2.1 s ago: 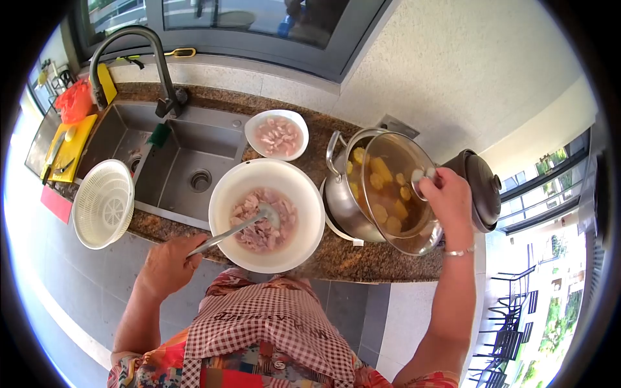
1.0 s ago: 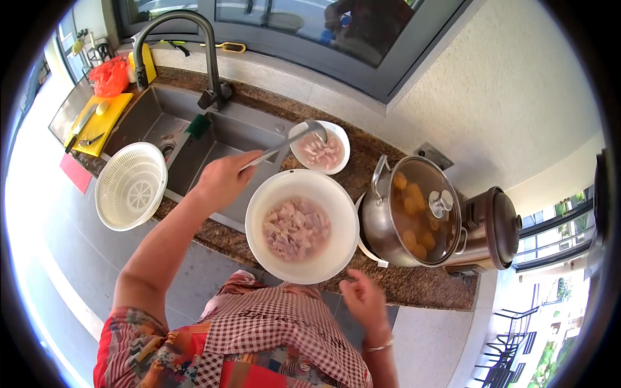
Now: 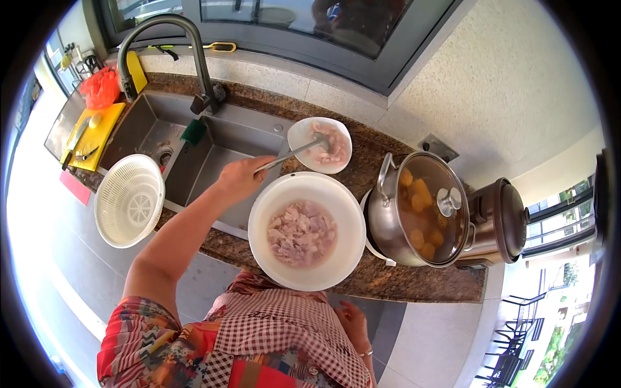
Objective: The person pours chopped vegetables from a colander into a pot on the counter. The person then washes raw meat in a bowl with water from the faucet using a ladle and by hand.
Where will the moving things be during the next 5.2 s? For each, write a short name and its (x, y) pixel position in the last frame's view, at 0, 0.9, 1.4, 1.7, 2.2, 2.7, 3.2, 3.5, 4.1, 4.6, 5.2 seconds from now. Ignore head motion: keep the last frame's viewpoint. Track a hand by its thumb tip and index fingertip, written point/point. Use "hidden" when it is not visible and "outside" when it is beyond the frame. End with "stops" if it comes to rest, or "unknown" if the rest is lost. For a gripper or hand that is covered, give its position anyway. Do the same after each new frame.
metal ladle: (293, 153) (284, 159) (293, 149) (274, 160) (280, 183) (296, 244) (248, 240) (281, 248) (229, 244) (267, 236) (234, 256)
left hand: (265, 173)/(271, 160) (256, 178)/(261, 164) (269, 168)/(272, 155) (249, 179)/(252, 164) (232, 216)/(237, 193) (260, 266)/(268, 247) (203, 261)/(211, 241) (243, 265)/(253, 248) (187, 268)/(194, 250) (230, 256)/(238, 240) (193, 276)/(205, 258)
right hand: (336, 310)/(341, 303) (336, 310)/(340, 304) (344, 301)/(346, 295) (352, 285)/(355, 273) (341, 273)/(345, 259) (342, 271)/(344, 259) (341, 269)/(350, 255) (342, 269)/(349, 254) (342, 268)/(347, 253) (341, 270)/(345, 256) (342, 270)/(350, 255)

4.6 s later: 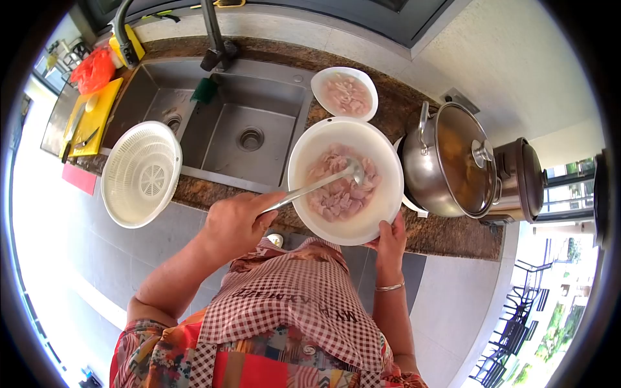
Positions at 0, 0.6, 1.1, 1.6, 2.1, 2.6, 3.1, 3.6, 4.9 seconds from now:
metal ladle: (312, 187) (282, 213) (335, 205) (312, 184) (267, 171) (278, 157) (221, 143) (238, 140) (245, 136)
large white bowl: (345, 180) (337, 185) (340, 185) (340, 184) (340, 184) (330, 168) (314, 130) (287, 132) (285, 115)
bunch of raw meat pieces: (341, 184) (336, 193) (347, 188) (335, 187) (333, 185) (328, 172) (312, 140) (282, 142) (271, 132)
left hand: (271, 214)/(279, 194) (236, 243)/(249, 219) (298, 232)/(304, 213) (260, 203)/(276, 185) (223, 186)/(236, 167) (230, 189)/(240, 168) (181, 193)/(188, 172) (203, 182)/(209, 156) (219, 179)/(222, 153)
right hand: (382, 221)/(384, 207) (382, 222)/(388, 206) (385, 219)/(391, 203) (382, 216)/(380, 213) (344, 232)/(333, 225) (341, 221)/(337, 212) (329, 184)/(333, 171) (305, 185)/(311, 169) (298, 168)/(306, 153)

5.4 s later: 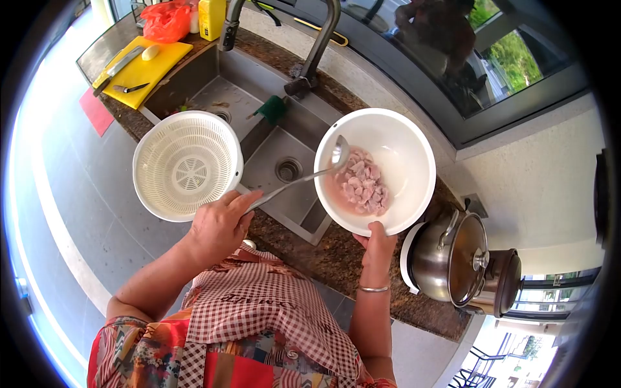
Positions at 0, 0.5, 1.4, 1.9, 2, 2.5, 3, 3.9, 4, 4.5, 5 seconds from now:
metal ladle: (296, 181) (315, 204) (309, 199) (307, 207) (308, 207) (305, 207) (306, 205) (319, 225) (331, 221) (291, 167) (159, 119)
large white bowl: (375, 173) (363, 165) (365, 165) (357, 162) (355, 160) (346, 158) (341, 159) (377, 196) (380, 217) (371, 243) (378, 243)
bunch of raw meat pieces: (361, 182) (357, 177) (352, 178) (353, 174) (353, 172) (349, 170) (347, 168) (351, 199) (354, 219) (347, 247) (348, 226)
left hand: (249, 218)/(258, 194) (268, 255)/(281, 223) (268, 246)/(276, 213) (271, 253)/(278, 222) (271, 253)/(279, 221) (270, 255)/(278, 223) (271, 254)/(279, 223) (266, 259)/(279, 227) (262, 258)/(277, 225) (252, 225)/(258, 196) (165, 185)/(159, 183)
right hand: (371, 222)/(379, 209) (365, 212)/(375, 197) (363, 212)/(370, 199) (362, 212)/(377, 195) (362, 211)/(379, 193) (361, 209)/(384, 186) (358, 207)/(381, 183) (374, 246)/(370, 237) (374, 267)/(371, 258) (371, 282)/(359, 277) (308, 212)/(304, 210)

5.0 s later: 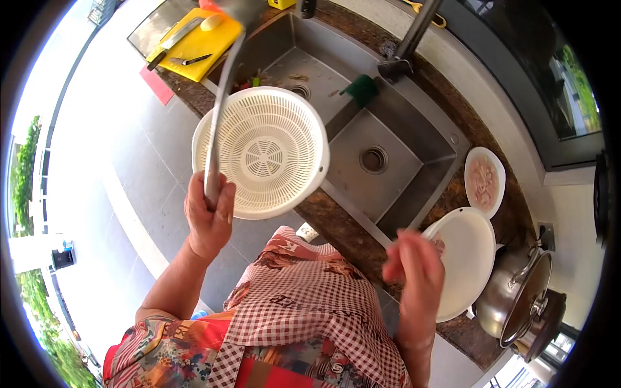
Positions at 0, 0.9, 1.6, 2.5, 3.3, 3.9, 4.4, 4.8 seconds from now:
metal ladle: (220, 102) (174, 97) (156, 88) (148, 19) outside outside (384, 19) (310, 134)
large white bowl: (456, 264) (456, 264) (456, 264) (451, 265) (443, 260) (416, 181) (409, 166) (405, 153)
white plastic colander: (261, 152) (261, 160) (232, 117) (223, 96) stops
dark gooseneck faucet: (421, 21) (421, 21) (421, 21) (421, 21) outside outside stops
bunch of raw meat pieces: (439, 246) (439, 246) hidden (428, 265) (422, 255) (391, 187) (387, 176) (389, 164)
left hand: (228, 183)/(220, 181) (199, 157)/(191, 150) (180, 129)/(176, 130) (188, 53)/(192, 43) (337, 11)/(334, 20) (402, 55)/(397, 54) (382, 65)/(376, 68) (285, 186)/(279, 185)
right hand: (406, 241)/(400, 234) (345, 183)/(348, 184) (331, 166)/(333, 167) (478, 287)/(489, 287) (429, 308)/(423, 298) (419, 244)/(412, 232) (414, 223)/(407, 213) (410, 204)/(405, 197)

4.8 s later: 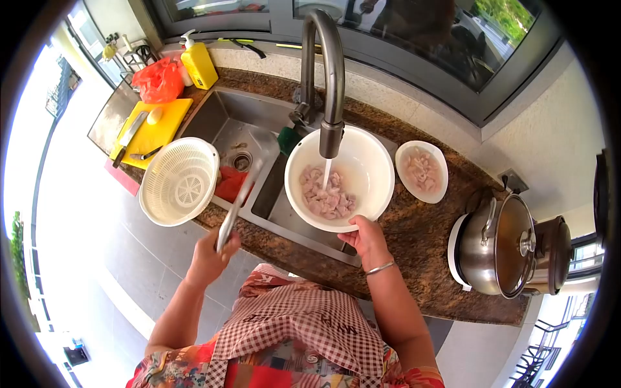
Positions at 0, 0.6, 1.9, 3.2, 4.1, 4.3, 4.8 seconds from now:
metal ladle: (243, 194) (293, 204) (303, 194) (170, 199) (180, 203) stops
large white bowl: (340, 178) (340, 171) (319, 185) (340, 197) (338, 197) (336, 199) (332, 200)
bunch of raw meat pieces: (326, 193) (334, 182) (319, 187) (333, 202) (333, 203) stops
left hand: (236, 238)/(233, 238) (267, 240)/(268, 224) (283, 228)/(286, 208) (164, 214)/(176, 214) (171, 218)/(174, 217) (160, 229)/(164, 228) (304, 222)/(300, 189)
right hand: (351, 219)/(347, 215) (352, 212)/(348, 212) (335, 223)/(329, 221) (347, 237)/(342, 236) stops

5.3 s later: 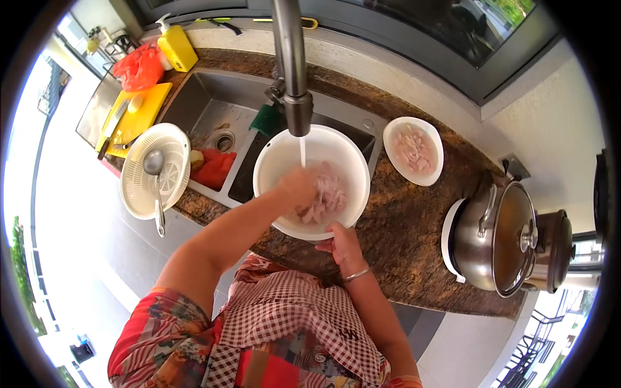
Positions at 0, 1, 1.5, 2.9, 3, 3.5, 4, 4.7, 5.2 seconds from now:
bunch of raw meat pieces: (322, 194) (309, 190) (312, 189) (317, 189) (316, 189) (313, 189) (314, 194) (313, 187) (316, 186)
left hand: (314, 196)/(314, 179) (311, 175)/(314, 180) (310, 182)/(314, 159) (318, 196)/(317, 177) (324, 197)/(326, 176) (312, 195)/(318, 179) (319, 184)/(319, 167) (310, 193)/(310, 172) (307, 202)/(304, 178)

